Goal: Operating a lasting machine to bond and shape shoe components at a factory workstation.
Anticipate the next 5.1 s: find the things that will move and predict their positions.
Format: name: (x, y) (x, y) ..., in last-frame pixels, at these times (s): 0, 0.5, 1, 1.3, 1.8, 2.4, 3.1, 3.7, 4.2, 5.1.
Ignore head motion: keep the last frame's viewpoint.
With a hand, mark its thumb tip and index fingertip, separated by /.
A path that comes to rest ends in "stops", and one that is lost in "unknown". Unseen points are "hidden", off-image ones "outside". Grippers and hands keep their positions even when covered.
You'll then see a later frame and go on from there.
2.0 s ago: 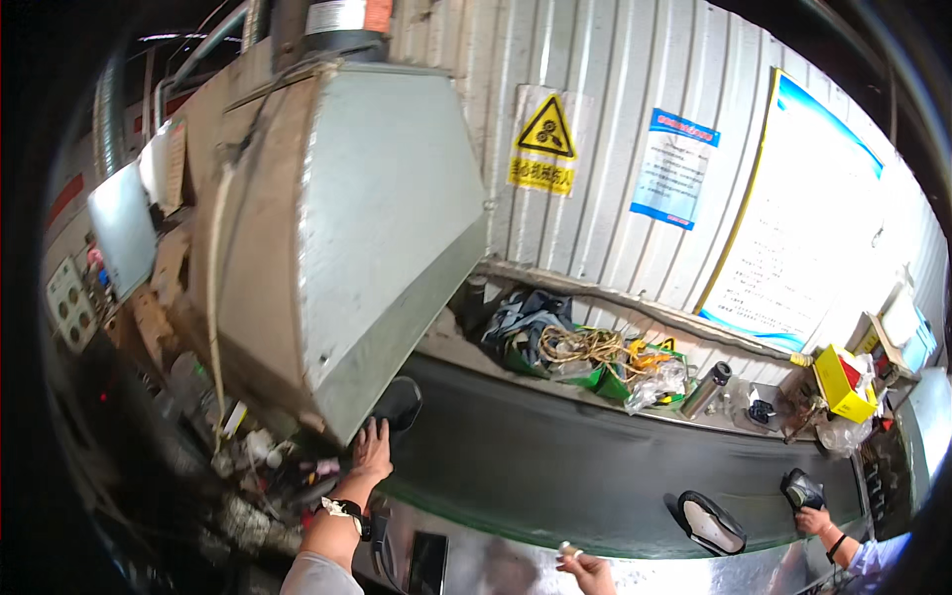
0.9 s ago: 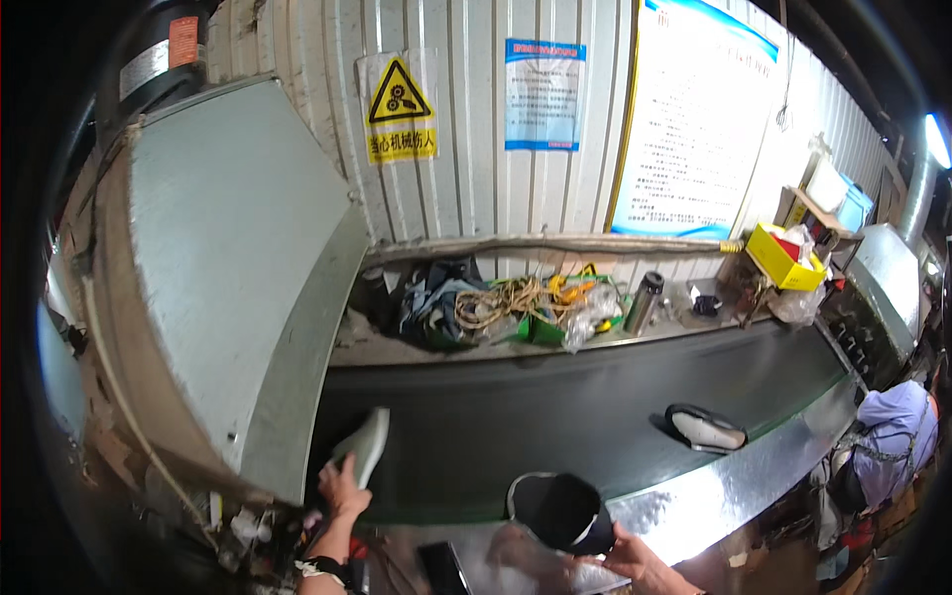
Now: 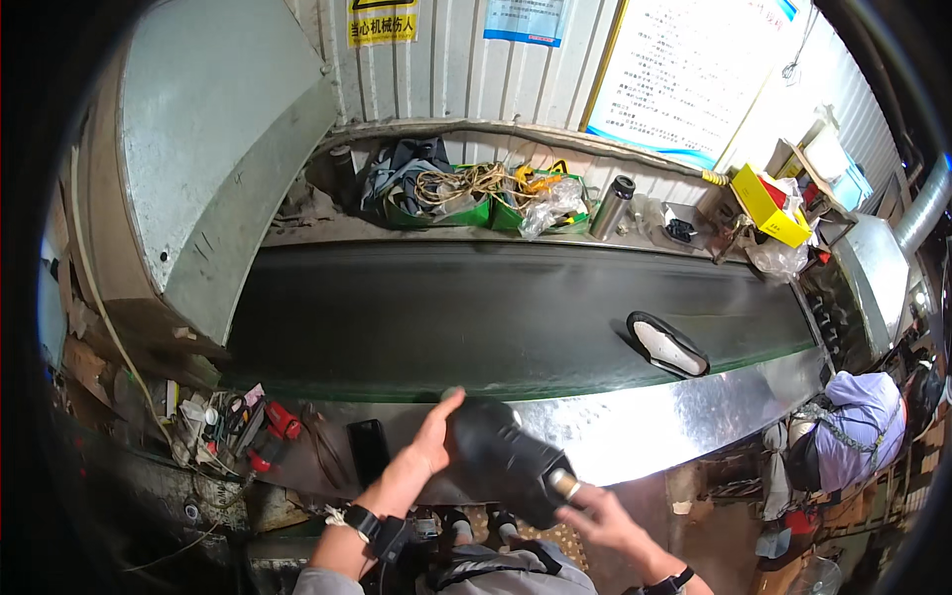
black leather shoe upper: (503, 455) (483, 441) (493, 476) (481, 487) outside outside outside stops
green shoe last: (495, 457) (513, 483) (534, 512) (530, 524) outside outside outside outside stops
left hand: (451, 397)/(478, 408) (455, 382)/(447, 386) (478, 428)/(449, 422) (447, 436)/(433, 441) outside unknown
right hand: (560, 509)/(559, 497) (499, 510)/(540, 459) (532, 530)/(544, 487) (538, 529)/(534, 484) outside outside outside outside stops

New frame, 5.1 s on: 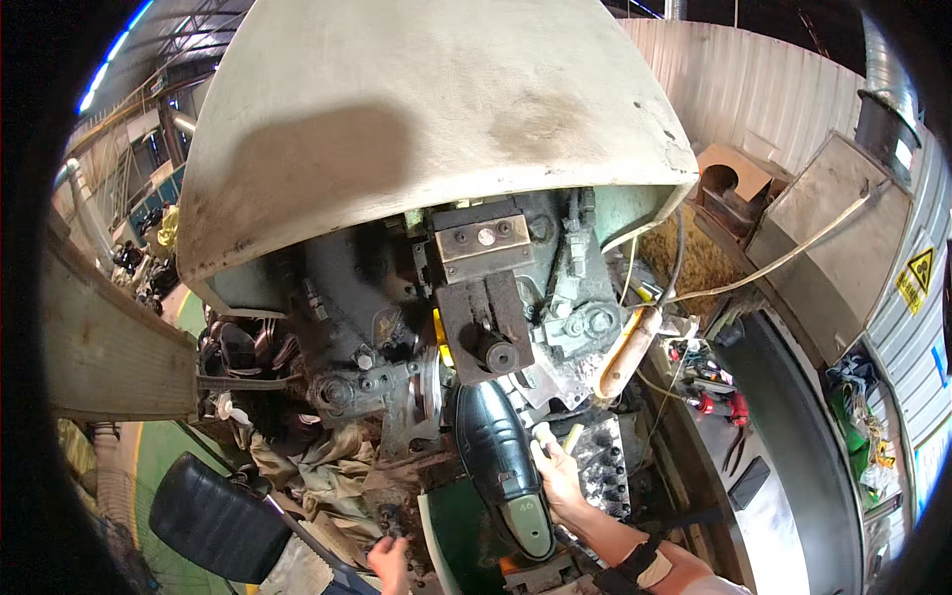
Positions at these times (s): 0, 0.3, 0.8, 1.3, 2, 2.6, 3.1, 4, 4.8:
black leather shoe upper: (495, 454) (501, 450) (502, 453) (497, 455) (498, 462) (498, 447) (498, 447) (484, 427) (477, 433)
green shoe last: (527, 524) (530, 520) (531, 524) (531, 521) (531, 523) (533, 519) (533, 519) (507, 474) (495, 477)
left hand: (399, 537)/(399, 538) (422, 499)/(423, 493) (458, 461)/(478, 452) (457, 458)/(478, 449) (455, 456)/(479, 444) (383, 561)/(383, 561) (426, 588)/(423, 586) (548, 491)/(470, 463) (544, 491)/(467, 464)
right hand: (533, 445)/(532, 428) (531, 442)/(532, 428) (534, 446)/(536, 433) (530, 443)/(528, 430) (530, 441)/(524, 431) (617, 456)/(617, 453) (630, 521)/(632, 515) (575, 498)/(577, 486) (581, 495)/(580, 484)

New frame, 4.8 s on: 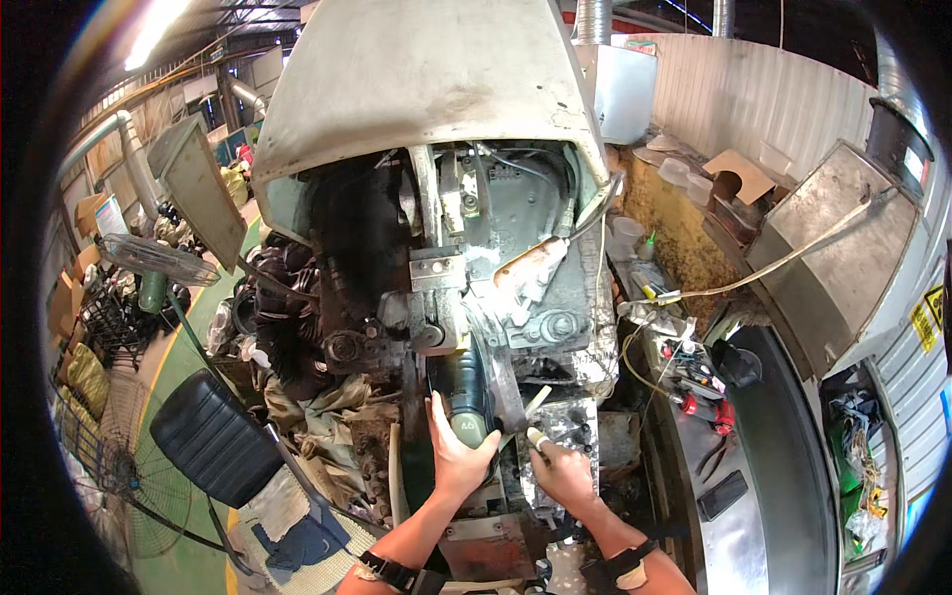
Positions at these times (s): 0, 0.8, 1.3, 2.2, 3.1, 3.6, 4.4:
black leather shoe upper: (463, 387) (462, 385) (466, 389) (475, 399) (579, 528) (752, 579) hidden
green shoe last: (469, 428) (469, 431) (469, 432) (475, 449) outside (782, 594) hidden
black leather shoe upper: (736, 364) (736, 364) (736, 364) (736, 364) (736, 364) (736, 364) (740, 387)
left hand: (497, 435)/(435, 394) (493, 436)/(443, 389) (493, 438)/(442, 393) (469, 425)/(462, 401) (579, 488)/(579, 465) (708, 547)/(702, 541) (733, 430)/(743, 400)
right hand: (535, 453)/(538, 443) (536, 451)/(538, 439) (541, 449)/(544, 438) (495, 431)/(535, 391) outside/(629, 561) outside outside

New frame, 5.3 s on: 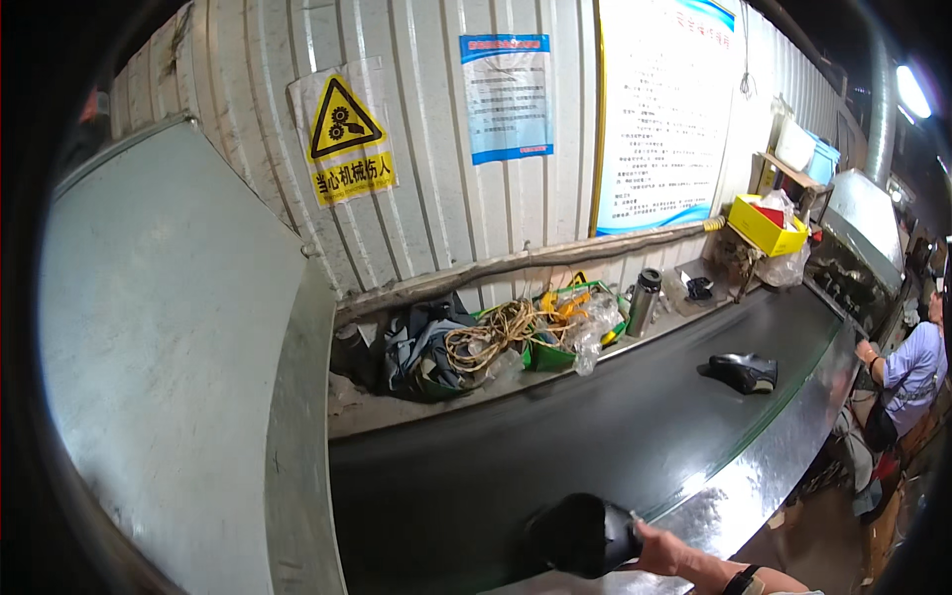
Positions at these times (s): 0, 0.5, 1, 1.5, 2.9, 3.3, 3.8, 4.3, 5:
black leather shoe upper: (585, 535) (646, 532) (674, 539) (610, 574) hidden hidden hidden hidden hidden
green shoe last: hidden (512, 557) (615, 574) (646, 593) hidden hidden hidden hidden hidden
left hand: (344, 548)/(318, 538) (531, 587)/(540, 564) (659, 584)/(654, 579) (562, 540)/(553, 544) unknown
right hand: (630, 530)/(616, 522) (699, 518)/(673, 525) (716, 535)/(700, 532) outside/(656, 589) outside unknown

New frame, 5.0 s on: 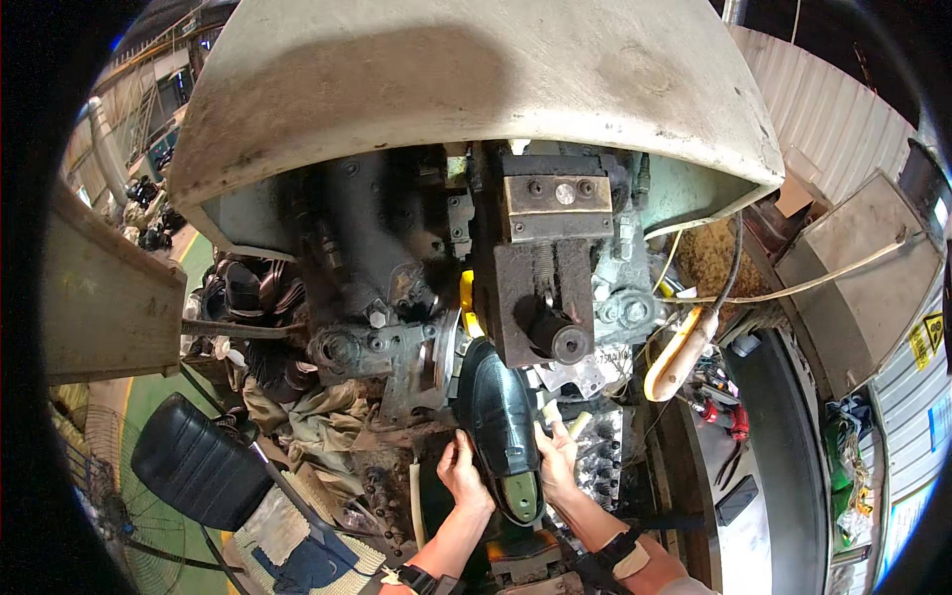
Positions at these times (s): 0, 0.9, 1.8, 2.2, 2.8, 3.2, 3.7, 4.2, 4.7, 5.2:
black leather shoe upper: (498, 418) (504, 425) (504, 425) (504, 425) (504, 431) (505, 440) (509, 439) stops
green shoe last: (521, 495) (523, 494) (523, 494) (523, 494) (515, 474) (526, 508) (530, 509) (523, 499) stops
left hand: (457, 433)/(470, 440) (370, 484)/(362, 476) (393, 546)/(390, 541) (357, 475)/(350, 469) (544, 479)/(473, 437) (520, 438)/(487, 436) (519, 446)/(491, 445) (383, 515)/(365, 509) (388, 504)/(379, 508) (380, 482)/(368, 479)
right hand: (535, 425)/(540, 404) (620, 446)/(633, 437) (612, 511)/(612, 515) (661, 480)/(661, 479) (573, 485)/(576, 464) (574, 476)/(578, 457) (577, 475)/(582, 464) (586, 473)/(594, 471) (598, 473)/(599, 455) (578, 488)/(607, 442)

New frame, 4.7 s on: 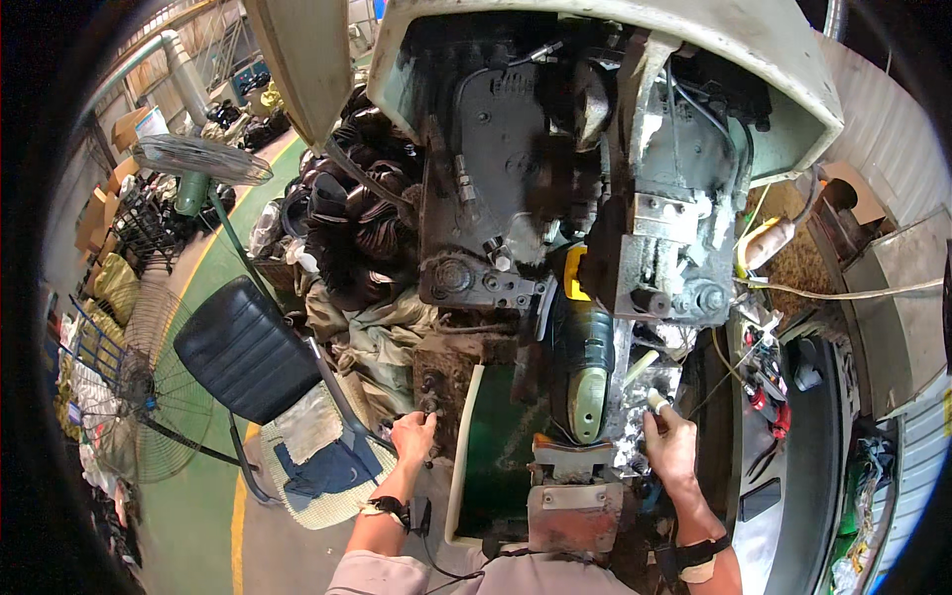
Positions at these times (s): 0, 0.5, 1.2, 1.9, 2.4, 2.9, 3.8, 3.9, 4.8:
black leather shoe upper: (586, 350) (586, 350) (603, 331) (667, 506) outside hidden hidden hidden hidden
green shoe last: (588, 403) (588, 403) (616, 380) (675, 572) hidden hidden hidden hidden hidden
left hand: (434, 414)/(422, 417) (433, 389)/(422, 384) (438, 392)/(419, 380) (667, 445)/(663, 430) (659, 542)/(664, 519) (463, 455)/(465, 451) (432, 384)/(418, 377) (433, 383)/(420, 377) (431, 390)/(421, 394)
right hand: (651, 417)/(655, 399) (633, 419)/(668, 382) (574, 409)/(645, 339) (644, 582)/(700, 544) outside (750, 524)/(757, 515) (649, 436)/(655, 424) (650, 435)/(656, 424) (642, 439)/(649, 425)

